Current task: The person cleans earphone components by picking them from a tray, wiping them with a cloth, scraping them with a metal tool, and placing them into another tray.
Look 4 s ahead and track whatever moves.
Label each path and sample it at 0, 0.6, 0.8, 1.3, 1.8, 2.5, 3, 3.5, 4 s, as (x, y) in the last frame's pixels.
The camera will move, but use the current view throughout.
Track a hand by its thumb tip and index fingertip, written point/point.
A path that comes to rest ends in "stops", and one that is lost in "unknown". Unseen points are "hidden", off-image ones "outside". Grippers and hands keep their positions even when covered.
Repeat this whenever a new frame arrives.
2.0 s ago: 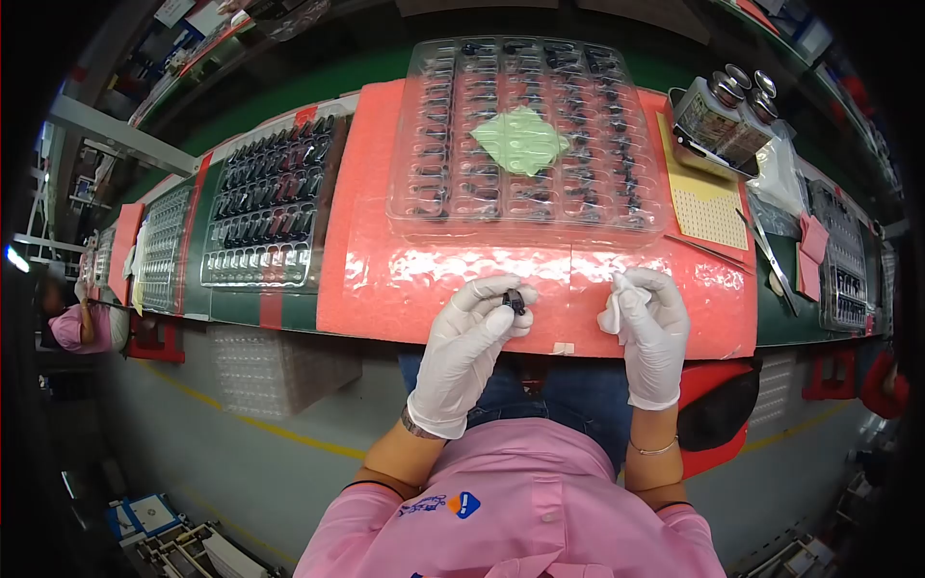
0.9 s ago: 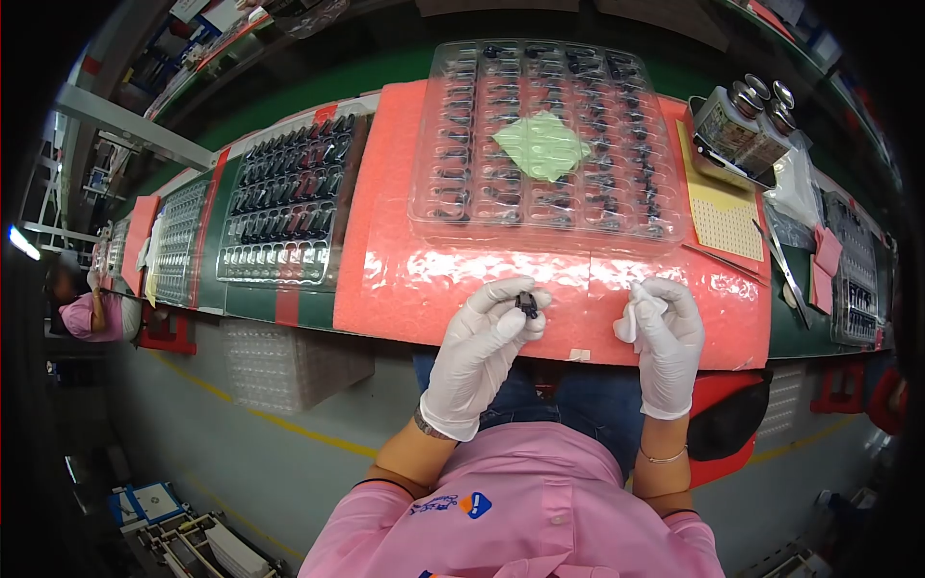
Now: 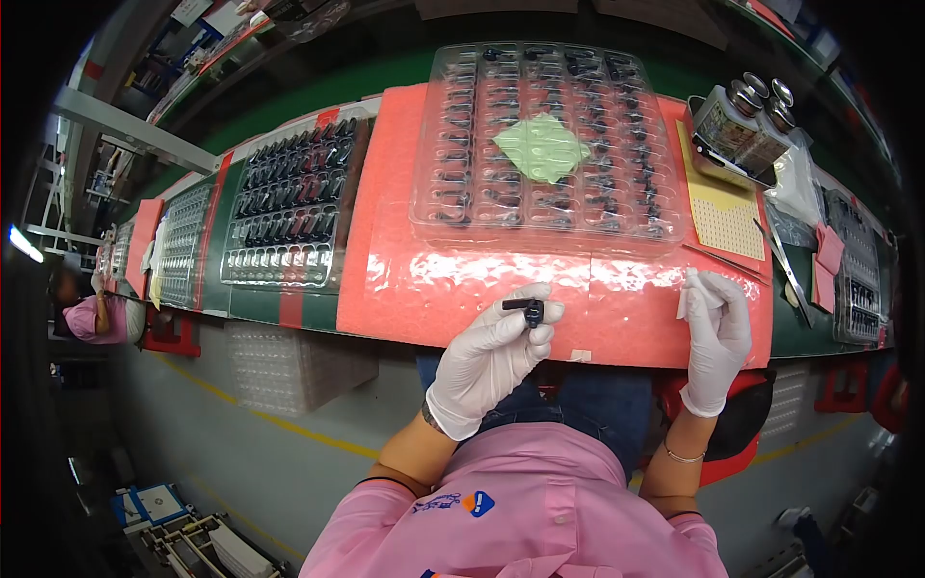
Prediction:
black earbud: (529, 309) (530, 315) (553, 313) (572, 293) (569, 293) (592, 312) (803, 244) hidden hidden
left hand: (512, 318)/(540, 286) (513, 326)/(544, 289) (545, 329)/(553, 286) (561, 315)/(556, 277) (562, 318)/(554, 280) (576, 333)/(571, 301) (608, 322)/(610, 290) (628, 313)/(632, 289) (576, 215)/(593, 175)
right hand: (691, 297)/(700, 278) (704, 296)/(712, 282) (745, 274)/(754, 260) (749, 252)/(754, 235) (700, 245)/(703, 220) (624, 308)/(637, 276) (809, 267)/(816, 248) (857, 238)/(855, 239) (853, 232)/(857, 223)

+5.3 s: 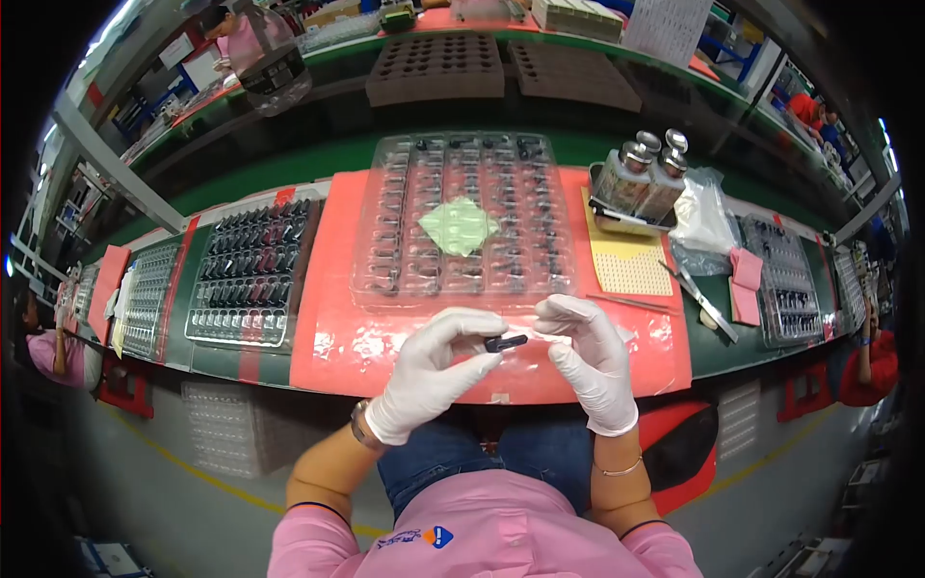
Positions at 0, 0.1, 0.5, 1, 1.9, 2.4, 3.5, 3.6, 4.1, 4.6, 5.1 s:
black earbud: (503, 342) (501, 362) (496, 357) (484, 348) hidden hidden hidden hidden hidden hidden hidden
left hand: (494, 363)/(497, 330) (497, 384)/(502, 354) (486, 372)/(490, 350) (480, 365)/(479, 336) (314, 403)/(300, 395) (277, 433)/(262, 421) (152, 477)/(124, 449) (177, 490)/(144, 465) outside outside (325, 536)/(291, 515)
right hand: (545, 349)/(554, 306) (530, 369)/(537, 333) (517, 376)/(525, 369) (590, 266)/(601, 238) unknown

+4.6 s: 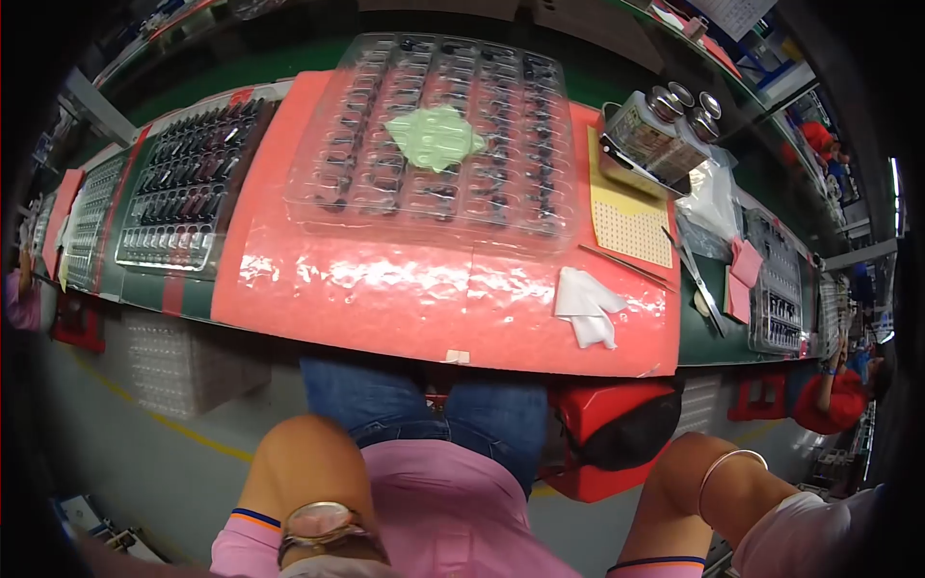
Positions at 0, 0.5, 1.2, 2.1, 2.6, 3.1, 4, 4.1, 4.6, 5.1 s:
black earbud: hidden hidden hidden hidden (417, 269) (432, 265) (439, 284) (444, 274) (442, 277) (452, 311)
white wiping cloth: (587, 306) (587, 306) (587, 306) (587, 306) (587, 306) (587, 306) (577, 297) (581, 298) (574, 299) (531, 323)

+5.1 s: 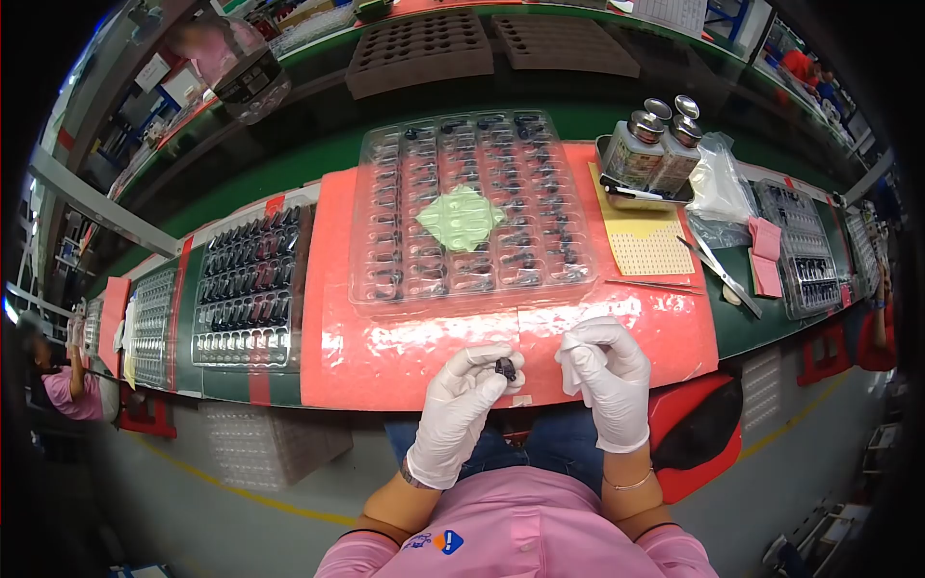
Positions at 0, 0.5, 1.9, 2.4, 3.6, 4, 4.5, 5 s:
black earbud: (506, 368) (515, 369) (524, 389) (511, 380) (524, 386) stops
white wiping cloth: (572, 361) (573, 372) (559, 360) (538, 370) (549, 386) (573, 379) (558, 386) (575, 365)
left hand: (499, 382)/(503, 348) (513, 386)/(511, 351) (516, 398)/(454, 357) (515, 398)/(510, 360) (521, 397)/(522, 363) stops
right hand: (576, 350)/(575, 342) (580, 360)/(575, 351) (534, 363)/(538, 350) (542, 386)/(534, 378) (541, 381)/(539, 370) (573, 361)/(576, 349) (549, 383)/(549, 370) (568, 359)/(570, 336)

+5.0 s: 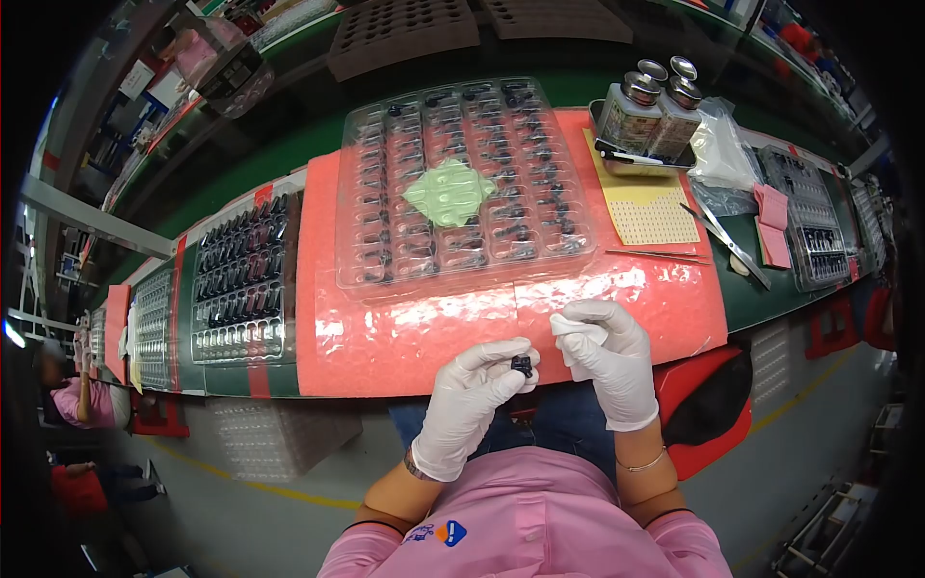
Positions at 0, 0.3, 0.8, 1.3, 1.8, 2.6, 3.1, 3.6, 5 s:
black earbud: (522, 364) (521, 366) (528, 377) (521, 365) (529, 371) (515, 351) (534, 357) (518, 340) (524, 350)
white wiping cloth: (577, 342) (585, 342) (556, 348) (578, 341) (557, 347) (568, 355) (561, 363) (566, 349) (552, 340)
left hand: (518, 379)/(522, 343) (521, 380)/(520, 343) (526, 395)/(528, 376) (527, 387)/(521, 355) (528, 393)/(528, 368) (519, 371)/(506, 336) (529, 375)/(522, 352) (521, 365)/(510, 320) (522, 369)/(482, 301)
right hand: (567, 337)/(568, 312) (574, 335)/(577, 318) (543, 345)/(544, 335) (568, 330)/(568, 319) (543, 351)/(546, 336) (561, 342)/(561, 332) (543, 354)/(552, 340) (560, 333)/(560, 326) (534, 336)/(544, 330)

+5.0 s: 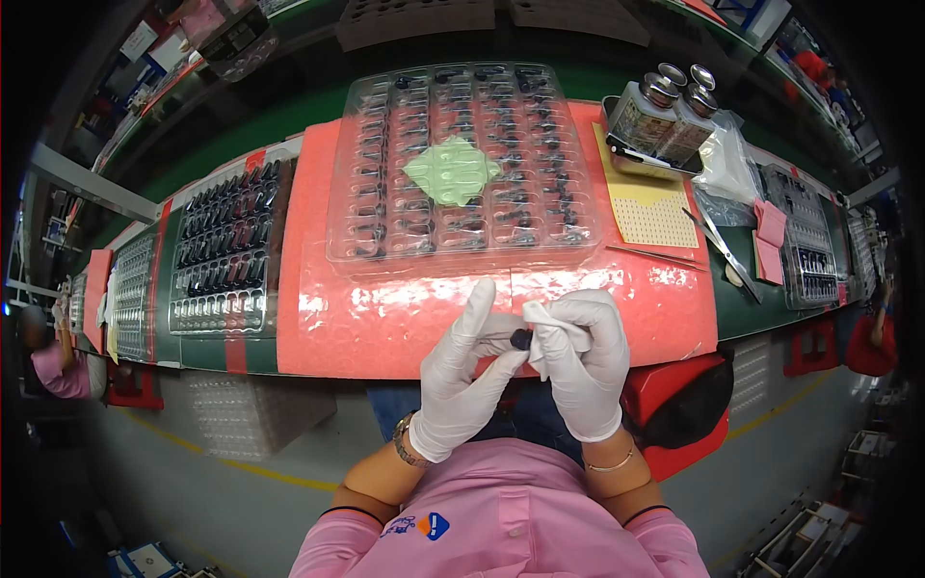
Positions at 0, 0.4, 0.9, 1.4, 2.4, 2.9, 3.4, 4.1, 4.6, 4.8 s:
black earbud: (522, 340) (525, 341) (528, 355) (510, 351) (517, 347) (515, 351) (520, 356) (519, 352) (526, 362) (527, 360)
white wiping cloth: (552, 332) (588, 336) (612, 325) (554, 331) (562, 345) (586, 342) (565, 352) (600, 338) (562, 310) (599, 337)
left hand: (517, 360)/(483, 286) (524, 363)/(520, 317) (532, 377)/(524, 339) (521, 370)/(508, 329) (525, 371)/(507, 327) (524, 371)/(508, 326) (529, 375)/(520, 331) (521, 374)/(513, 323) (515, 378)/(534, 327) (521, 375)/(537, 326)
right hand: (534, 326)/(545, 321) (590, 324)/(609, 313) (595, 320)/(613, 308) (560, 342)/(561, 332) (545, 340)/(550, 330) (574, 339)/(577, 325) (547, 353)/(551, 342) (589, 333)/(598, 321) (575, 323)/(569, 308) (597, 337)/(604, 307)

